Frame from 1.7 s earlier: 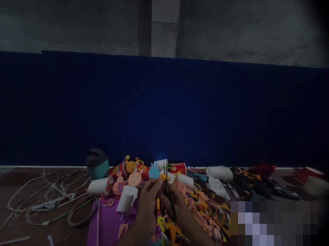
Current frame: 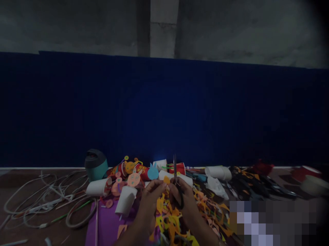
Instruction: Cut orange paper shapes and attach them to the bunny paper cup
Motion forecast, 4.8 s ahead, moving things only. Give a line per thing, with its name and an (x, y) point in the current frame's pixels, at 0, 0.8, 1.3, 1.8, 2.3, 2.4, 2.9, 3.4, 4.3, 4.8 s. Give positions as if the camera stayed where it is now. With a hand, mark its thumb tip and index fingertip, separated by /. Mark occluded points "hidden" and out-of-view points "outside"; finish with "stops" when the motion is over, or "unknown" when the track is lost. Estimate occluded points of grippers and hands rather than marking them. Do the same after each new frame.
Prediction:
black-handled scissors: (176, 183) (168, 188) (165, 190) (165, 189) (167, 186) (174, 180) (196, 182) (197, 194) (199, 222) hidden
small orange paper cutout: (167, 180) (160, 179) (161, 180) (161, 179) (158, 176) (155, 173) (147, 194) (135, 237) hidden hidden
white marker pen: hidden hidden hidden hidden hidden hidden outside outside (164, 241) (162, 214)
left hand: (166, 185)/(165, 187) (160, 179)/(158, 180) (160, 181)/(159, 184) (160, 180)/(160, 183) (157, 176)/(157, 179) (154, 174)/(154, 174) (148, 192)/(148, 192) (133, 234)/(136, 231) outside outside
right hand: (170, 182)/(171, 187) (159, 196)/(163, 193) (156, 199)/(161, 198) (157, 196)/(164, 200) (161, 191)/(165, 189) (169, 184)/(172, 180) (193, 184)/(197, 177) unknown

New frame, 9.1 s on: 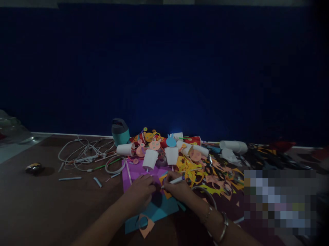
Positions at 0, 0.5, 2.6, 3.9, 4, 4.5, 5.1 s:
white marker pen: (174, 181) (174, 181) hidden (208, 175) hidden hidden hidden
thin white tape roll: (204, 201) (204, 201) (204, 201) (191, 179) (190, 177) (190, 158) (186, 163)
left hand: (150, 194)/(154, 197) (150, 194)/(154, 197) (157, 188)/(158, 188) (176, 158)/(175, 157) (177, 155)/(176, 156) (184, 160)/(181, 149) (177, 159)/(182, 153)

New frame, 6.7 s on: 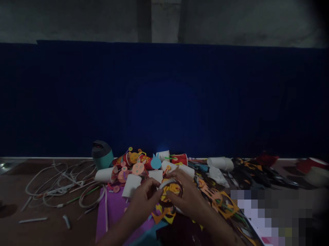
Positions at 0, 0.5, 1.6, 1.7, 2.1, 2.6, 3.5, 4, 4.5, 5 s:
thin white tape roll: (171, 194) (161, 186) (168, 183) (169, 183) (167, 185) (167, 184) (171, 203) (173, 214) stops
left hand: (163, 189)/(161, 192) (163, 188)/(159, 190) (160, 188)/(158, 178) (160, 190)/(160, 183) (160, 187)/(159, 189) (159, 189)/(159, 192) (154, 183)/(152, 182) (157, 183)/(157, 182) unknown
right hand: (172, 190)/(168, 183) (165, 195)/(160, 198) (166, 193)/(164, 198) (166, 192)/(164, 196) (166, 191)/(166, 199) (167, 193)/(171, 203) unknown

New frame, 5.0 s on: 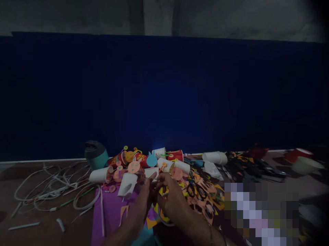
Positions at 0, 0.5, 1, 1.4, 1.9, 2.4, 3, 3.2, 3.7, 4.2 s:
small orange paper cutout: (156, 182) (156, 182) (156, 184) (157, 189) (159, 188) (160, 187) (157, 186) (158, 186) (161, 188) hidden
crumpled white tissue: (213, 171) (213, 171) (213, 171) (213, 171) (213, 171) (213, 171) (210, 166) (208, 163) (184, 155) (186, 156)
left hand: (151, 180)/(156, 174) (154, 184)/(156, 186) (154, 187)/(154, 191) (153, 193)/(156, 196) (153, 195)/(155, 198) (158, 188)/(155, 193) (159, 183)/(154, 191) (160, 183)/(155, 191) (161, 187)/(158, 195) (159, 188)/(157, 195)
right hand: (161, 192)/(157, 179) (162, 186)/(156, 179) (163, 183)/(161, 186) (163, 188)/(162, 191) (162, 191)/(160, 188) (162, 186)/(161, 191) (202, 170)/(206, 174) (205, 172)/(207, 169) (186, 169)/(185, 165) (158, 190)/(161, 193)

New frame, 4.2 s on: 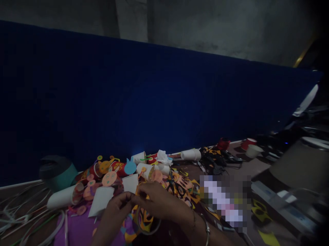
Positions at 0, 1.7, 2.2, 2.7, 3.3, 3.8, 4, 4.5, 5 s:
left hand: (138, 198)/(136, 206) (159, 188)/(162, 189) (159, 198)/(163, 198) (144, 182)/(144, 186) (141, 178)/(143, 182) (142, 181)/(143, 182) (142, 181)/(144, 182) stops

